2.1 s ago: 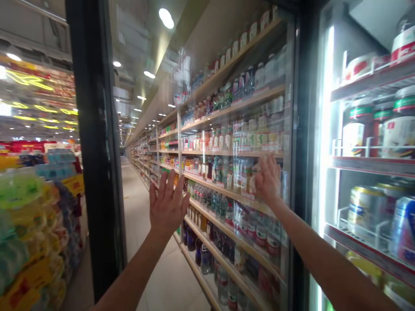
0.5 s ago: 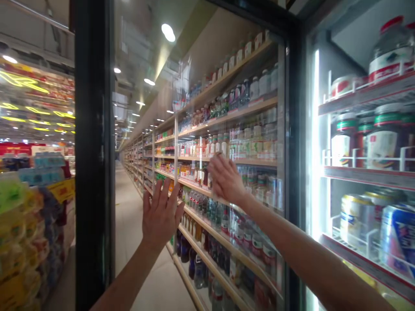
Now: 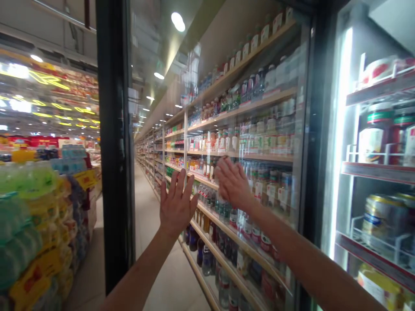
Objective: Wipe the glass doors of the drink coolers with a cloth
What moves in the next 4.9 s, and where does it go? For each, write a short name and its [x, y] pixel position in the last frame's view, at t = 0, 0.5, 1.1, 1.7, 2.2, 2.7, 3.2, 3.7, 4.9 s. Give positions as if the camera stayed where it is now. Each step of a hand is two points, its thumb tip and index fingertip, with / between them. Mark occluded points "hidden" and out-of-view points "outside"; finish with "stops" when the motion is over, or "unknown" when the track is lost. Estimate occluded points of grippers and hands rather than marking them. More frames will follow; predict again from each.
small white cloth: [224, 174] [266, 175] [231, 185] [223, 171] [177, 156] [211, 223] [191, 259] [170, 185] [198, 163]
left hand: [196, 194]/[195, 175] [198, 194]/[195, 175] [201, 195]/[195, 174] [225, 193]/[226, 173] [187, 182]/[189, 165] [196, 223]/[210, 213] [179, 265]/[194, 254] [177, 215]/[187, 201] [197, 184]/[207, 169]
right hand: [225, 179]/[219, 163] [254, 174]/[258, 157] [235, 185]/[233, 168] [228, 184]/[235, 164] [239, 176]/[245, 157] [229, 186]/[231, 168] [222, 198]/[225, 180] [224, 198]/[224, 181] [236, 197]/[233, 182]

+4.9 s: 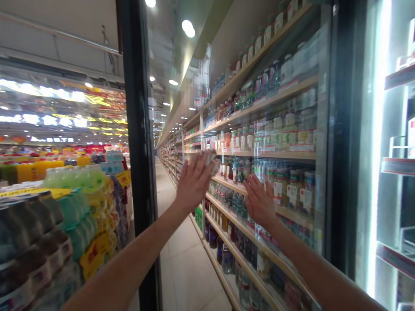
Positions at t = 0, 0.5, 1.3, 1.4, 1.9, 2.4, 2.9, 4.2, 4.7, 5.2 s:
small white cloth: [209, 163] [220, 174] [206, 138] [174, 119] [233, 133] [246, 155] [221, 115] [262, 132] [245, 133] [227, 159]
left hand: [209, 183]/[217, 169] [210, 177]/[220, 166] [205, 146]/[209, 134] [194, 135]/[194, 122] [228, 138]/[233, 127] [237, 157]/[248, 150] [233, 137]/[240, 125] [213, 169]/[209, 149] stops
right hand: [248, 197]/[244, 181] [248, 197]/[243, 182] [248, 196]/[243, 182] [248, 196]/[243, 182] [249, 196]/[243, 182] [249, 197]/[242, 182] [250, 198]/[241, 185] [259, 139]/[265, 123] [251, 141]/[251, 126] [239, 173]/[233, 158]

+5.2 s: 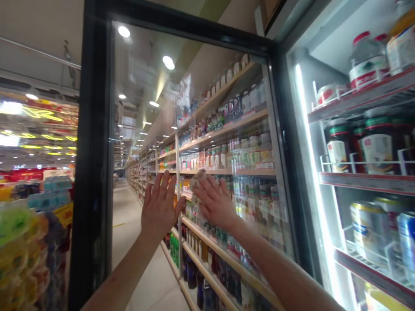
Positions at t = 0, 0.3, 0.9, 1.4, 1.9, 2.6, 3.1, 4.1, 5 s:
small white cloth: [200, 183] [241, 182] [214, 199] [236, 200] [229, 222] [242, 240] [242, 240] [264, 192] [270, 157]
left hand: [184, 196]/[177, 176] [185, 196]/[178, 176] [185, 197]/[178, 176] [189, 214]/[184, 194] [195, 231]/[187, 210] [196, 232]/[188, 210] unknown
right hand: [213, 197]/[205, 182] [238, 193]/[240, 177] [221, 215]/[214, 201] [236, 214]/[232, 198] [232, 235]/[224, 219] [244, 252]/[241, 236] [248, 250]/[243, 234] [255, 195]/[254, 180] [259, 160]/[261, 147]

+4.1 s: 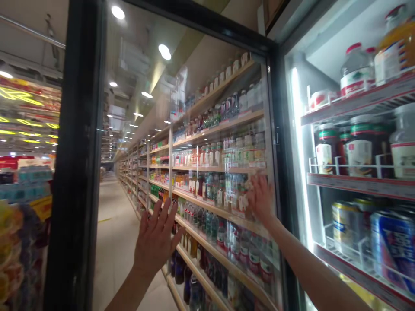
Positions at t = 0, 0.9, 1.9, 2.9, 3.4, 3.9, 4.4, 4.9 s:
small white cloth: [254, 189] [262, 156] [239, 122] [92, 164] [130, 265] [202, 226] [239, 209] [223, 208]
left hand: [183, 225]/[177, 204] [181, 224]/[177, 204] [161, 188]/[151, 167] [80, 213]/[54, 183] [115, 238]/[108, 212] [135, 232]/[127, 211] [158, 234]/[148, 215] [157, 232]/[146, 213]
right hand: [245, 192]/[245, 177] [251, 158]/[254, 146] [232, 123]/[234, 112] [115, 187]/[94, 171] [152, 254]/[130, 251] [203, 240]/[197, 225] [221, 218]/[224, 201] [219, 220]/[219, 203]

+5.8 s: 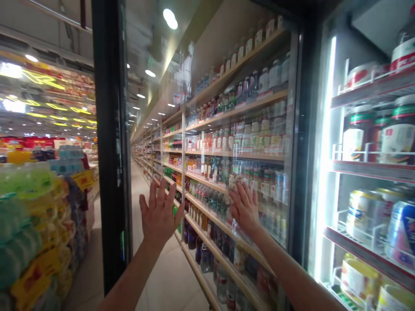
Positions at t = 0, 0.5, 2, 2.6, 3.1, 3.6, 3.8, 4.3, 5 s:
small white cloth: [237, 193] [275, 192] [240, 173] [281, 144] [284, 127] [268, 114] [218, 120] [229, 128] [170, 159]
left hand: [183, 202]/[176, 185] [182, 202]/[176, 185] [181, 202]/[176, 186] [192, 171]/[182, 149] [188, 171]/[181, 151] [188, 171]/[181, 150] [188, 171]/[181, 152] [230, 132]/[227, 117] [190, 168]/[180, 149]
right hand: [240, 201]/[236, 187] [263, 194]/[267, 181] [247, 180]/[244, 167] [270, 146]/[272, 134] [276, 129]/[279, 118] [262, 114]/[265, 101] [219, 133]/[215, 117] [239, 141]/[241, 123] [244, 152]/[243, 136]

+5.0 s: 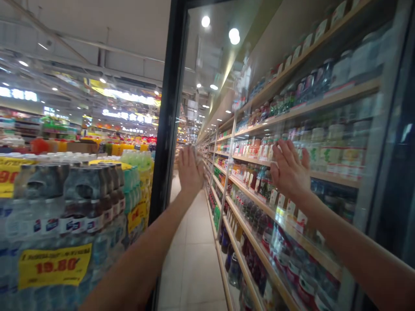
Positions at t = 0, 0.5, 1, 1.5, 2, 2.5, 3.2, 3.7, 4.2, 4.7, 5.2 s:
small white cloth: [194, 160] [207, 198] [229, 217] [228, 170] [193, 139] [219, 143] [221, 133] [245, 151] [246, 154] [226, 120] [238, 125]
left hand: [209, 170]/[203, 153] [209, 206]/[206, 190] [220, 215]/[227, 199] [227, 178]/[231, 160] [215, 153]/[211, 134] [225, 153]/[224, 134] [237, 150]/[238, 131] [241, 152]/[247, 134] [242, 162]/[252, 145] [239, 138]/[242, 121] [246, 140]/[248, 124]
right hand: [272, 164]/[272, 146] [273, 165]/[271, 148] [271, 173]/[275, 153] [272, 173]/[276, 153] [271, 173]/[276, 153] [271, 173]/[274, 153] [271, 173]/[273, 155] [274, 173]/[275, 154] stops

